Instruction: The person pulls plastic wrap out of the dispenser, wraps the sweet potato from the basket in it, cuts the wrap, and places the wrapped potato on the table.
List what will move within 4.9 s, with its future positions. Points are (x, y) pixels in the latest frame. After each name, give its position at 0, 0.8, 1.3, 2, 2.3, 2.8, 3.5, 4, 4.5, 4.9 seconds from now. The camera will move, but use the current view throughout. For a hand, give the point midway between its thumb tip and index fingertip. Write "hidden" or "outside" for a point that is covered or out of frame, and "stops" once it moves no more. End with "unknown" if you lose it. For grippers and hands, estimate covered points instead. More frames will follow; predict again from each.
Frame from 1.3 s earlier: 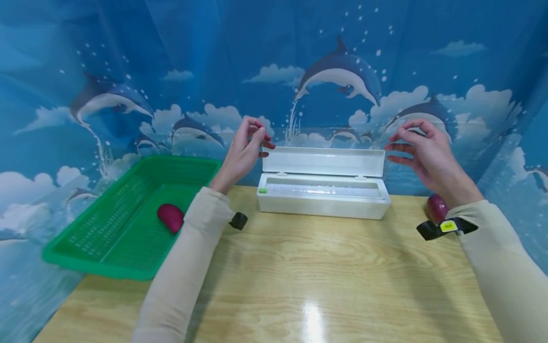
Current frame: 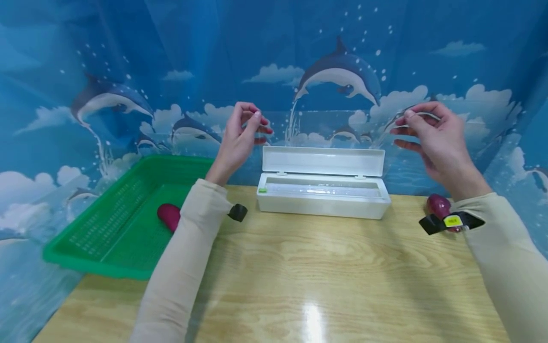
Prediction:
clear plastic wrap sheet: (327, 146) (330, 164) (331, 196) (327, 230) (326, 242) (325, 245) (321, 248) stops
left hand: (261, 112) (258, 137) (259, 182) (273, 241) (276, 264) (277, 272) (275, 249) (264, 226) (242, 195) (213, 177)
right hand: (407, 110) (414, 138) (409, 197) (392, 261) (376, 264) (373, 264) stops

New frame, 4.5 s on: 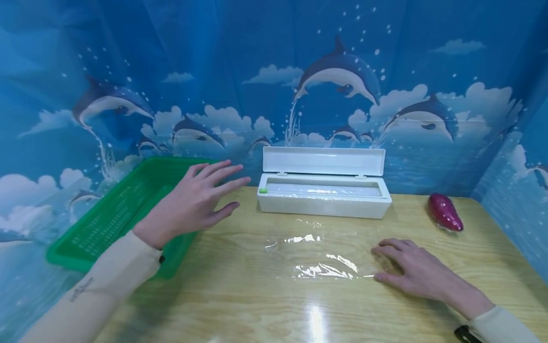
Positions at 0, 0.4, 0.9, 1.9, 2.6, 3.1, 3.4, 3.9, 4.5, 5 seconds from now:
purple sweet potato: (172, 219) (172, 219) (172, 219) (176, 213) (180, 178) (200, 173) (211, 168) (241, 179) (271, 198) (311, 223)
left hand: (242, 195) (213, 178) (183, 196) (171, 214) (179, 180) (200, 175) (211, 172) (242, 185) (274, 201) (314, 225)

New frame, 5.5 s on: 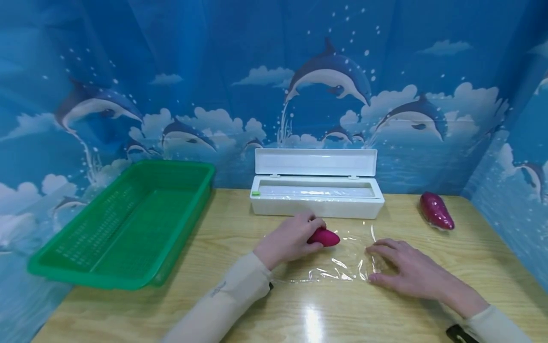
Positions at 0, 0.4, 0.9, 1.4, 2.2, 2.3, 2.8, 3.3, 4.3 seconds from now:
clear plastic wrap sheet: (330, 254) (330, 254) (323, 253) (320, 253) (319, 242) (320, 239) (318, 230) stops
left hand: (324, 238) (327, 235) (278, 267) (261, 270) (261, 246) (262, 241) (263, 221) (261, 215) (300, 237)
right hand: (367, 263) (378, 262) (380, 287) (380, 285) (378, 269) (378, 263) (374, 233) (373, 228) (336, 237)

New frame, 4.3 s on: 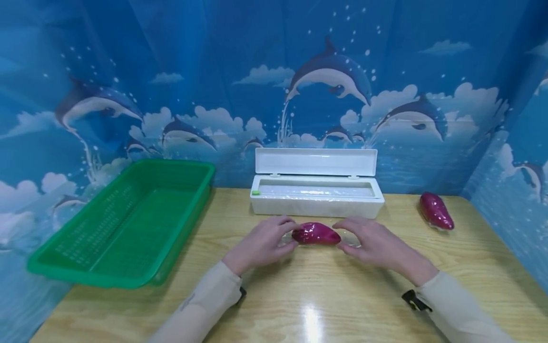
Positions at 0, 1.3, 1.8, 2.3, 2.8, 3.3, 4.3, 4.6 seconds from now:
purple sweet potato: (316, 233) (315, 222) (316, 220) (314, 219) (310, 223) stops
clear plastic wrap sheet: (316, 232) (316, 220) (316, 217) (314, 216) (304, 222) stops
left hand: (300, 237) (302, 220) (302, 219) (301, 221) (278, 203) (259, 193) stops
right hand: (336, 237) (323, 224) (324, 224) (323, 224) (328, 222) (307, 202) (262, 193) (258, 195)

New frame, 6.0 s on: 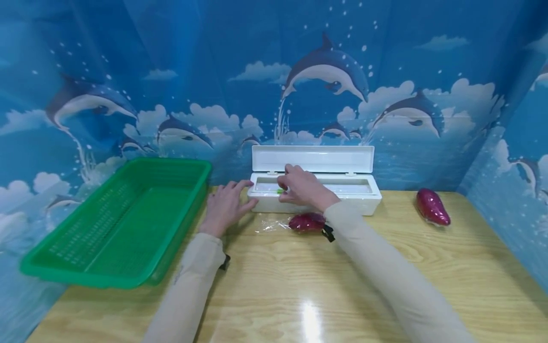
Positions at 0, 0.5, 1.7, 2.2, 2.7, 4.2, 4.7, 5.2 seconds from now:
clear plastic wrap sheet: (301, 223) (301, 223) (301, 223) (301, 223) (301, 223) (312, 224) (329, 227) (325, 227)
green slide cutter: (280, 191) (310, 192) (315, 192) (346, 193) (364, 194) (376, 194) stops
left hand: (254, 191) (255, 191) (254, 191) (255, 191) (254, 192) (261, 205) (308, 218) (307, 221)
right hand: (281, 197) (312, 198) (319, 198) (350, 200) (364, 200) (349, 240) (355, 227) (336, 221)

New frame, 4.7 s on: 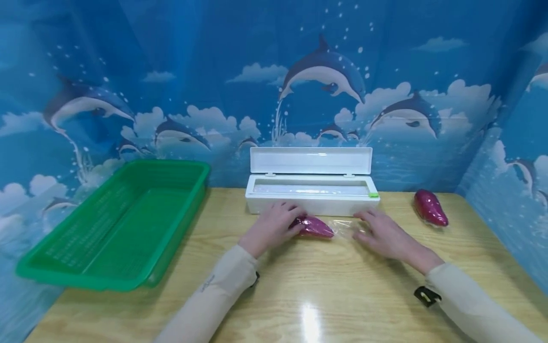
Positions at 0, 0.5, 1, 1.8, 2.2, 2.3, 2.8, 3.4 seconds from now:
purple sweet potato: (313, 228) (311, 227) (306, 224) (305, 235) (307, 235) (307, 233) (308, 237) (406, 227)
clear plastic wrap sheet: (323, 228) (317, 226) (306, 224) (302, 233) (307, 235) (307, 233) (308, 237) (406, 227)
left hand: (306, 220) (305, 222) (282, 220) (278, 213) (297, 224) (300, 229) (303, 233) (261, 236)
right hand: (353, 228) (334, 222) (315, 228) (314, 233) (312, 236) (314, 238) (316, 242) (410, 234)

